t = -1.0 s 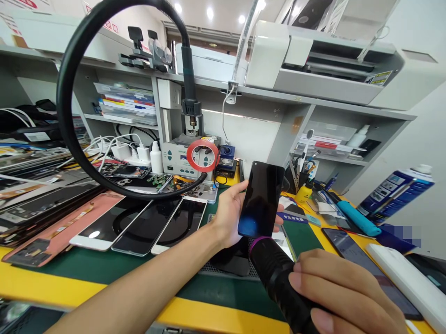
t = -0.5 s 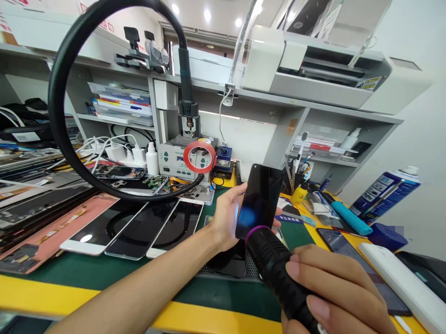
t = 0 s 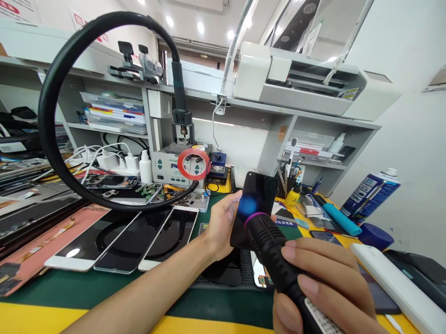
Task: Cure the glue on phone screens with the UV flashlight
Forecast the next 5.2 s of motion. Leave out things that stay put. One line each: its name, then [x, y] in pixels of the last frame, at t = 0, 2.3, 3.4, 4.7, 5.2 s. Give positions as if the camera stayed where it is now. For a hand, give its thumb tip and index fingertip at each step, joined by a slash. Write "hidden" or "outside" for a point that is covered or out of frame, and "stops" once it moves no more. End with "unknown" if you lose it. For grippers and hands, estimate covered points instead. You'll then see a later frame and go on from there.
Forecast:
black UV flashlight: [286, 274] hidden [339, 194] [328, 192] [327, 193]
black phone screen with punch hole and silver back: [255, 206] [253, 210] [240, 231] [265, 256] [265, 259]
left hand: [241, 192]/[266, 199] [240, 191]/[271, 209] [267, 212]/[243, 204] [290, 248]/[275, 239] [288, 253]/[272, 238]

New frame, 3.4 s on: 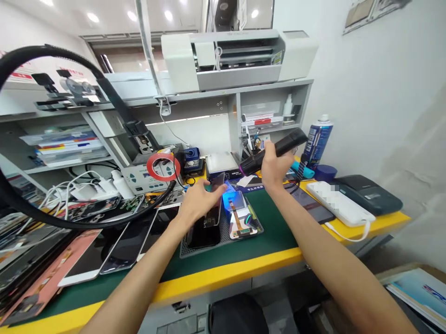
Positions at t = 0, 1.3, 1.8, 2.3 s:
black phone screen with punch hole and silver back: [213, 206] [239, 217] [239, 219] [251, 221]
left hand: [227, 184]/[212, 184] [256, 204]/[246, 202] [255, 208]/[244, 202] [262, 205]/[242, 206]
right hand: [269, 139]/[270, 147] [263, 143]/[265, 147] stops

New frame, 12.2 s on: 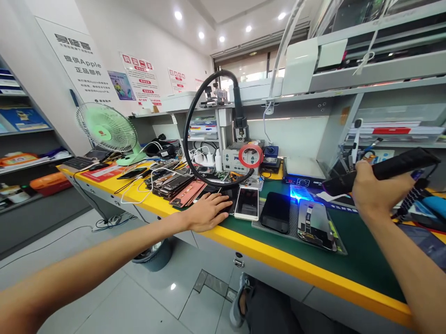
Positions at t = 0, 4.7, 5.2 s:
black UV flashlight: [380, 172] [357, 177] [379, 174]
left hand: [227, 213]/[233, 203] [280, 173]/[307, 180] [281, 162]/[308, 177]
right hand: [356, 166]/[368, 166] [344, 169]/[348, 173] [364, 159]/[361, 169]

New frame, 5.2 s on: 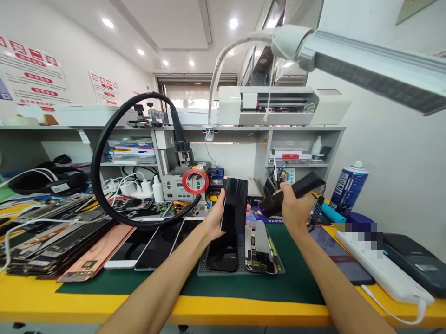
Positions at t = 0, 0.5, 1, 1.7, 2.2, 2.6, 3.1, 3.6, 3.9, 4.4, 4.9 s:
black UV flashlight: [291, 194] [272, 202] [260, 235] [263, 224] [257, 229] [270, 214] [297, 185] [283, 168] [270, 168] [274, 173] [273, 175]
black curved-edge phone screen: [234, 206] [231, 204] [233, 205] [232, 209] [233, 210] [232, 210] [238, 216] [238, 218] [237, 219] [240, 222] [239, 224]
left hand: [224, 189]/[247, 201] [222, 188]/[246, 196] [223, 188]/[248, 201] [222, 189]/[248, 202] [224, 190]/[248, 203] [225, 190]/[250, 208] [233, 193]/[255, 219] [234, 195]/[254, 216] [233, 195]/[255, 217] [237, 197]/[258, 222] [237, 198]/[257, 223]
right hand: [281, 183]/[280, 190] [264, 189]/[260, 198] [240, 232]/[246, 217] [246, 219]/[251, 206] [241, 225]/[246, 211] [255, 209]/[262, 199] [305, 167]/[294, 178] [292, 146]/[282, 163] [277, 146]/[270, 160] [285, 151]/[275, 165] [283, 153]/[275, 167]

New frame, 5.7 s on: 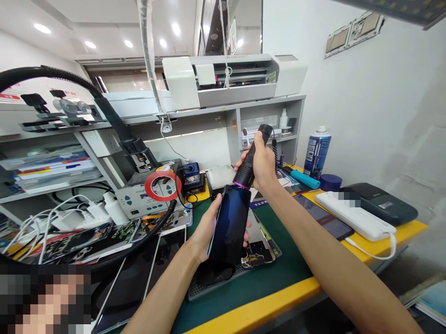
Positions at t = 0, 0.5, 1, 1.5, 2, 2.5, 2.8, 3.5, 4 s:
black UV flashlight: [253, 157] [251, 156] [251, 157] [251, 153] [244, 158] [240, 162] [238, 164] [263, 151] [261, 154]
black curved-edge phone screen: [229, 224] [233, 226] [233, 228] [232, 228] [228, 223] [224, 217] stops
left hand: [222, 195]/[248, 214] [226, 197]/[251, 219] [227, 199]/[253, 219] [225, 199]/[251, 216] [220, 195]/[246, 210] [215, 193]/[242, 204] [212, 192]/[239, 201] [212, 192]/[240, 203] [211, 191]/[239, 200]
right hand: [258, 130]/[253, 148] [256, 129]/[250, 147] [255, 127]/[250, 146] [255, 123]/[248, 144] [249, 125]/[242, 146] [242, 131]/[237, 151] [238, 133]/[234, 153] [276, 120]/[263, 142] [274, 120]/[261, 142]

